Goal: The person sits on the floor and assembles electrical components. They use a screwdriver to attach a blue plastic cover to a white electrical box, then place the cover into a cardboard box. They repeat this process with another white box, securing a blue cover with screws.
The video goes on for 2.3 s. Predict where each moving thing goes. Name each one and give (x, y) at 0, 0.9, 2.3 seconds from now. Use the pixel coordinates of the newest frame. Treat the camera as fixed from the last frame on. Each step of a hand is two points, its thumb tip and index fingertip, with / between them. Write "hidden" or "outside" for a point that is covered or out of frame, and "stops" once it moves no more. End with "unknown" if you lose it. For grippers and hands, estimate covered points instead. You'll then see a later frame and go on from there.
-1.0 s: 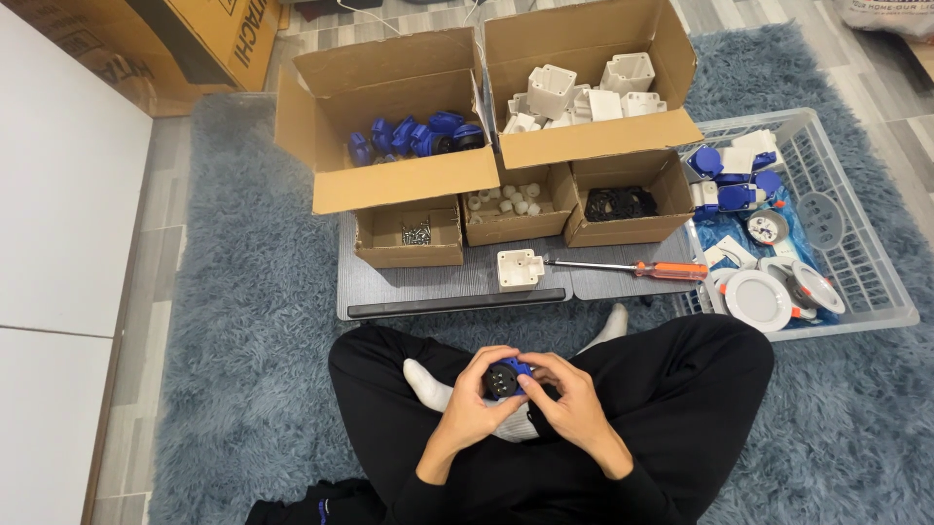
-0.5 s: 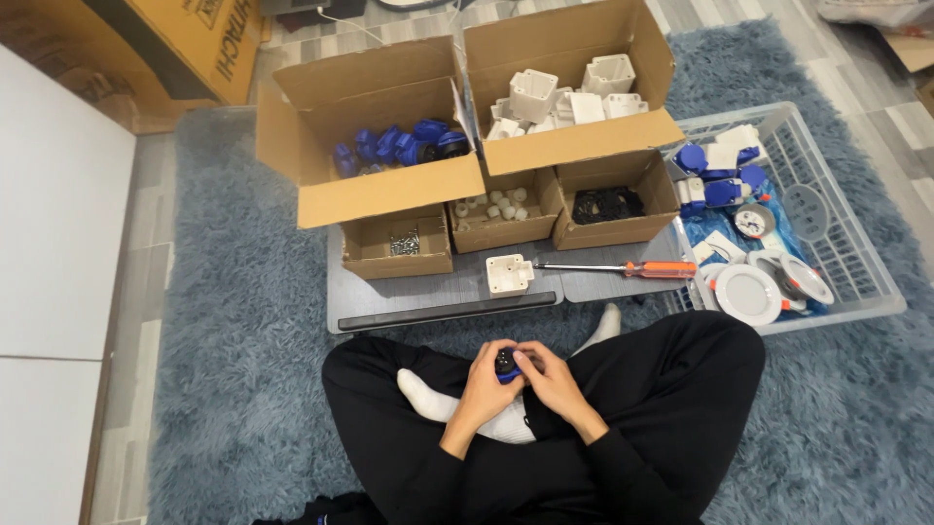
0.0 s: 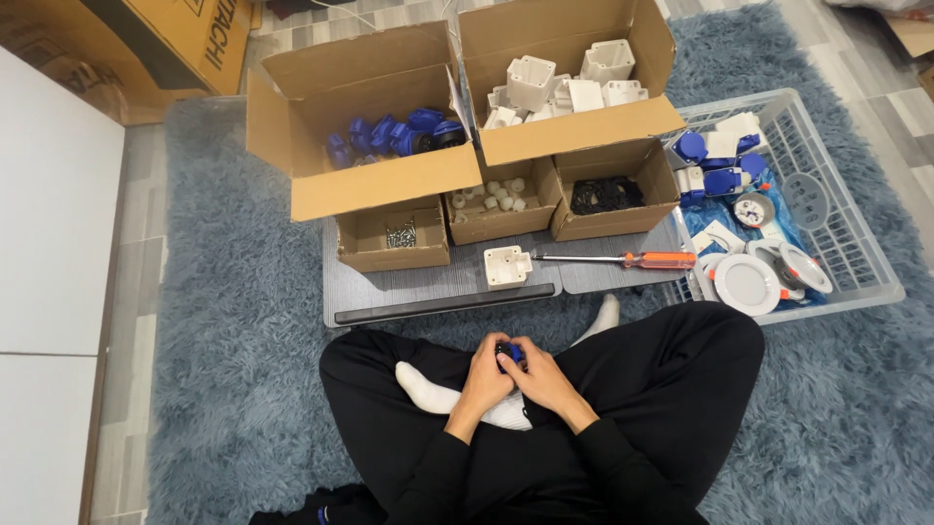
blue and black socket cover: (511, 354) (509, 355) (491, 351)
left hand: (524, 366)/(509, 339) (523, 368)/(508, 338) (482, 348)/(486, 325)

